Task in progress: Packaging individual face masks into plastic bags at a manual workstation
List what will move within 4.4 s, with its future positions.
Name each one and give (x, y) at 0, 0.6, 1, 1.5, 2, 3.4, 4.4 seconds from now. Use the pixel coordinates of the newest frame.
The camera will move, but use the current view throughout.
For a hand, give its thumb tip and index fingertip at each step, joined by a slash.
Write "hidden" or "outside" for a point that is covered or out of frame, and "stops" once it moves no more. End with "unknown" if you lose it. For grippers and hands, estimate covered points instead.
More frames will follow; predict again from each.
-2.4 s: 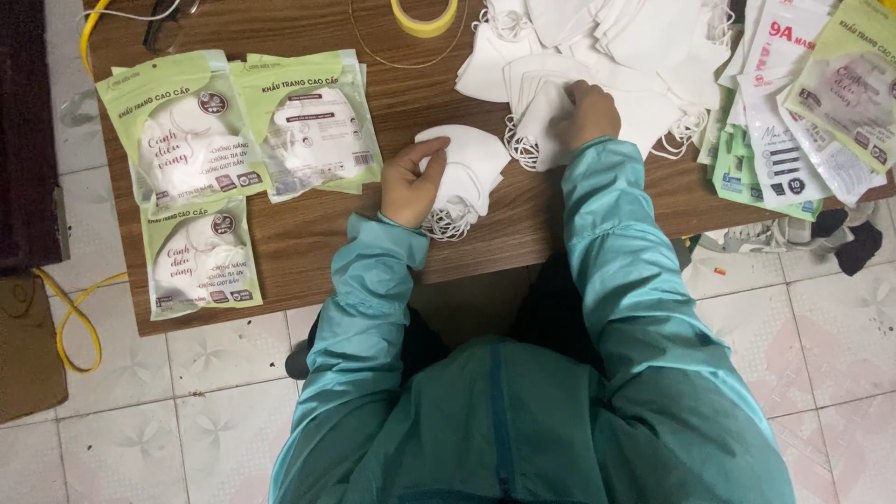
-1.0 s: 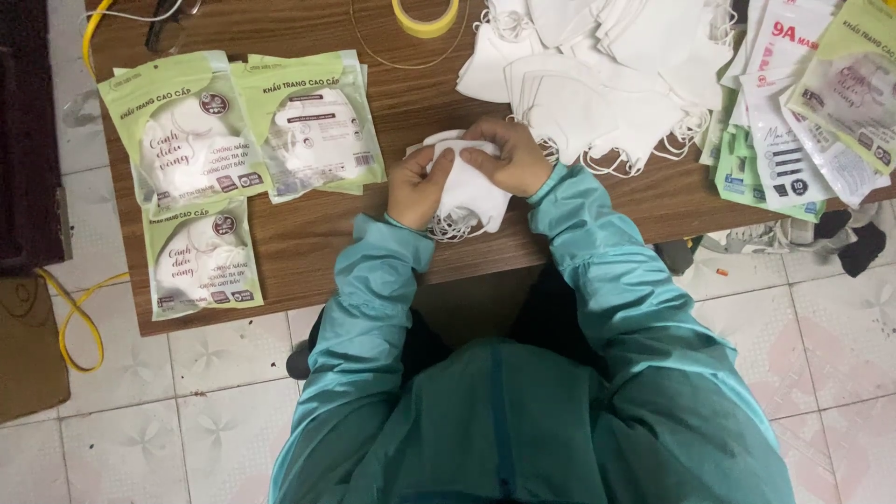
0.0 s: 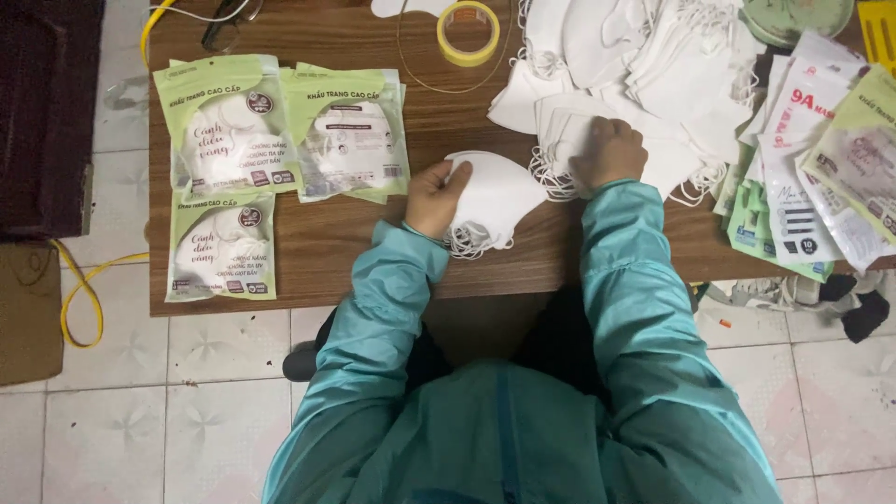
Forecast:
stack of white face masks: (493, 196) (493, 197) (493, 197) (492, 198) (487, 194) (483, 212) (492, 201)
white face mask: (571, 137) (573, 142) (574, 143) (571, 146) (574, 137) (499, 208) hidden
left hand: (468, 164)/(472, 168) (466, 166)/(473, 169) (468, 166)/(475, 170) (466, 167)/(472, 169) (464, 163)/(467, 166) (483, 177)/(482, 180) (478, 178)/(477, 174)
right hand: (573, 161)/(598, 125) (575, 163)/(606, 129) (583, 156)/(598, 128) (592, 130)/(594, 123) (610, 103)/(615, 100) (494, 172)/(496, 164) (563, 162)/(598, 131)

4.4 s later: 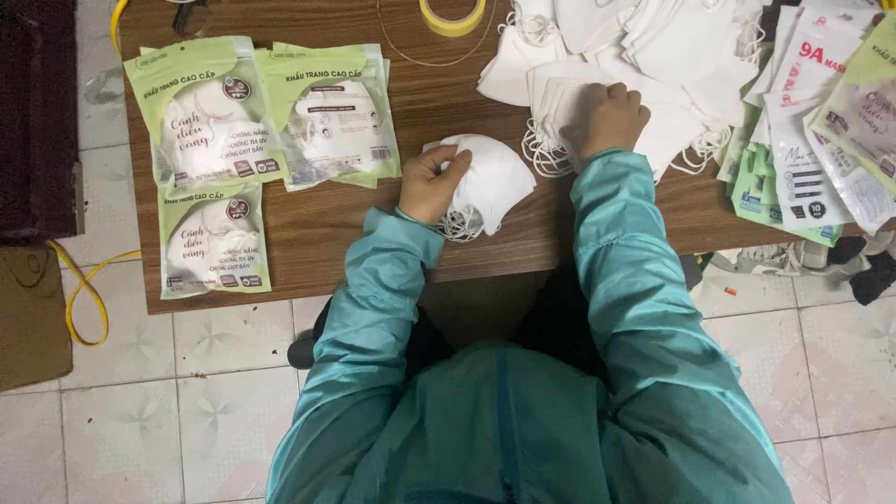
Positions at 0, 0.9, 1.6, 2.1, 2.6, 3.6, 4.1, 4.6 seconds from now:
white face mask: (571, 115) (510, 175) (491, 179) (494, 173) hidden hidden hidden hidden
left hand: (469, 155)/(468, 151) (458, 146)/(464, 148) (464, 148)/(470, 151) (462, 148)/(465, 149) (459, 149)/(461, 152) (451, 144)/(456, 143) (443, 142)/(450, 138) (443, 142)/(451, 141)
right hand: (559, 132)/(595, 96) (508, 139)/(508, 128) (488, 152)/(501, 126) (494, 161)/(502, 137) (573, 130)/(588, 88) (589, 95)/(585, 88) (584, 116)/(585, 100) (584, 124)/(590, 106)

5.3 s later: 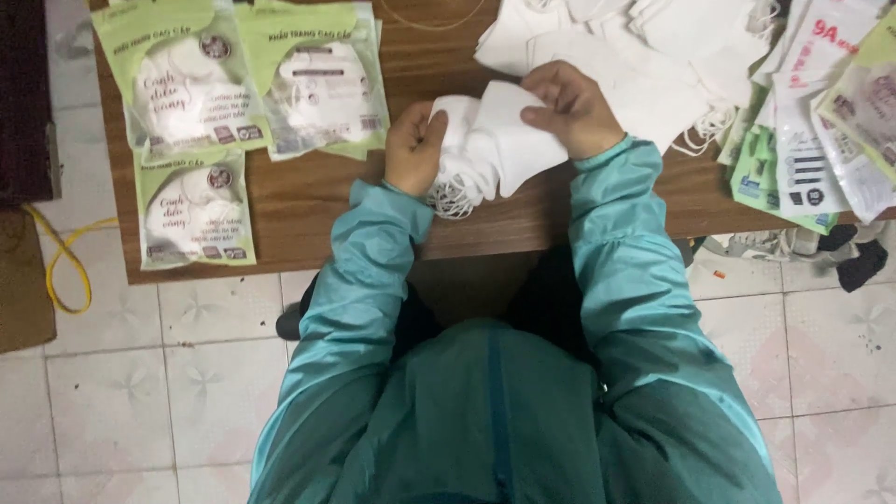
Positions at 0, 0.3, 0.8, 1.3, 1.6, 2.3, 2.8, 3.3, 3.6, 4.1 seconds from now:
stack of white face masks: (462, 151) (470, 152) (473, 163) (478, 153) (439, 97) (431, 93) (453, 121) (452, 125) (447, 135) (466, 140)
white face mask: (515, 136) (529, 132) (491, 153) (488, 139) hidden hidden hidden hidden hidden hidden
bunch of white face masks: hidden hidden hidden hidden (467, 170) (452, 191) (587, 75) stops
white face mask: hidden hidden hidden hidden hidden hidden hidden (565, 61) (496, 115) (473, 140)
left hand: (441, 114)/(446, 110) (446, 117)/(451, 109) (463, 129)/(469, 116) (468, 141)/(483, 110) (414, 107)/(412, 79) (398, 99)/(396, 79) (428, 119)/(429, 91) (434, 109)/(438, 94) (439, 104)/(445, 94) (447, 111)/(454, 107)
right hand: (520, 113)/(527, 90) (525, 115)/(524, 86) (482, 131)/(486, 96) (486, 136)/(494, 114) (523, 71)/(503, 87) (449, 188)/(458, 131) (593, 90)/(640, 37) (598, 43)/(599, 38) (514, 90)/(512, 85) (476, 116)/(479, 114)

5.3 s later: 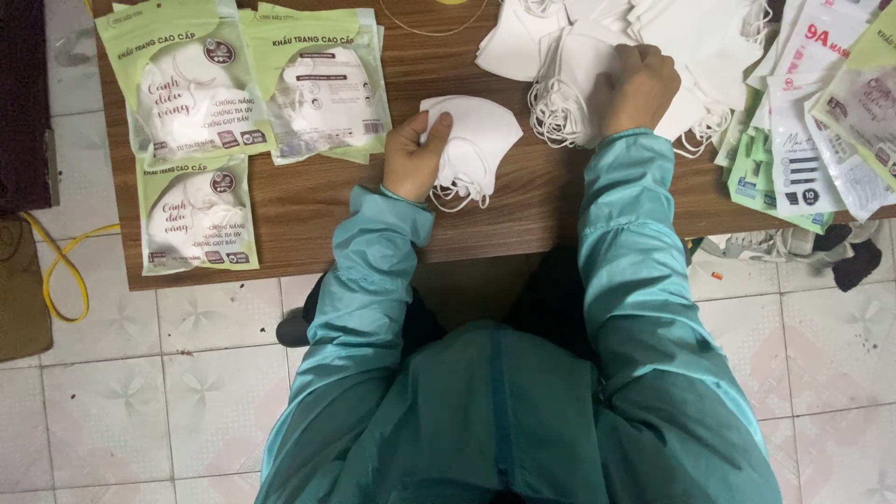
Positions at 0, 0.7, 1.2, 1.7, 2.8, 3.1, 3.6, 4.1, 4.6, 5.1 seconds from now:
stack of white face masks: (472, 143) (460, 143) (470, 147) (472, 145) (451, 145) (471, 147) (473, 142) (471, 139) (468, 139) (475, 150)
white face mask: (591, 81) (504, 137) (477, 146) hidden hidden hidden hidden hidden hidden hidden
white face mask: hidden hidden hidden (589, 73) (500, 130) (478, 147) hidden hidden hidden hidden
white face mask: hidden hidden hidden hidden hidden hidden hidden (583, 74) (574, 76) (488, 153)
right hand: (612, 80)/(618, 53) (513, 106)/(517, 104) (483, 117)/(492, 113) (580, 90)/(614, 47) (512, 113)/(512, 103) (478, 128)/(487, 125) (504, 106)/(510, 103) (582, 96)/(611, 56) (606, 54)/(608, 55) (486, 123)/(496, 117)

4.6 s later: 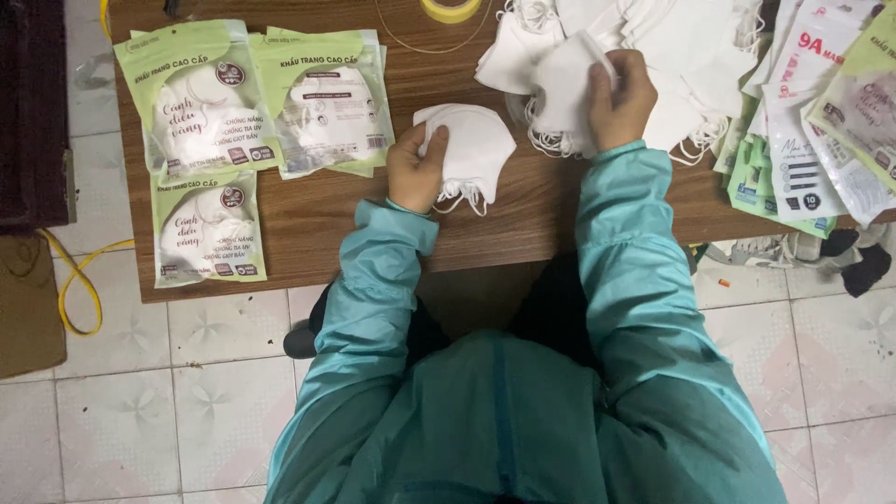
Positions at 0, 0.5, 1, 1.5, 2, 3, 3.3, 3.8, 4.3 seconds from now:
white face mask: (571, 87) (489, 163) (489, 165) (488, 163) (483, 161) hidden hidden hidden hidden
left hand: (444, 129)/(451, 128) (453, 131)/(461, 127) (462, 135)/(462, 133) (458, 131)/(461, 122) (458, 139)/(457, 127) (453, 135)/(448, 126) (452, 131)/(449, 128) stops
right hand: (602, 64)/(603, 65) (487, 134)/(496, 128) (483, 137)/(491, 128) (486, 137)/(493, 126) (485, 138)/(495, 122) (478, 140)/(482, 132) (478, 139)/(476, 104) (478, 139)/(477, 131) (480, 137)/(482, 138)

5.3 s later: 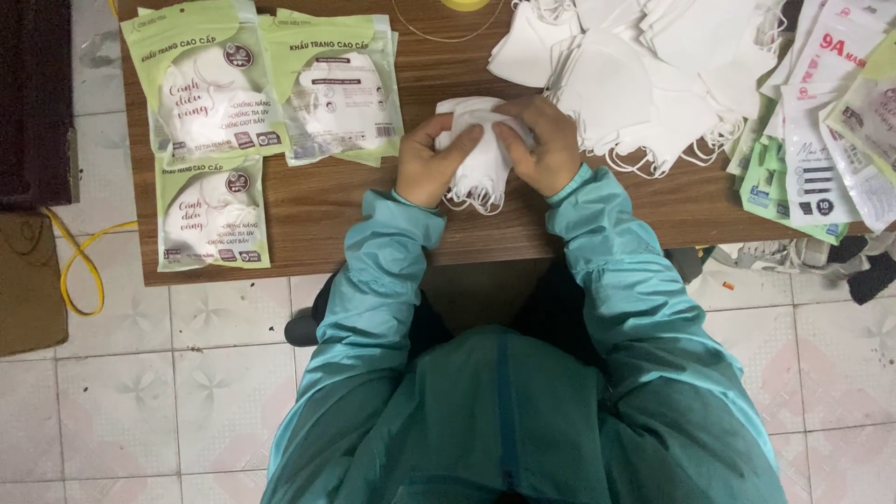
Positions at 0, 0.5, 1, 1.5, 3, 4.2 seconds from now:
white face mask: hidden (598, 80) (594, 88) (545, 117) hidden hidden
white face mask: hidden hidden hidden hidden (599, 87) (474, 152)
left hand: (479, 130)/(475, 123) (458, 118)/(456, 117) (461, 121)/(459, 111) (451, 128)/(468, 113) (442, 114)/(442, 108) (452, 128)/(438, 123)
right hand: (499, 124)/(495, 113) (588, 106)/(616, 70) (604, 108)/(628, 78) (560, 98)/(561, 89) (611, 91)/(629, 62) (494, 160)/(482, 114)

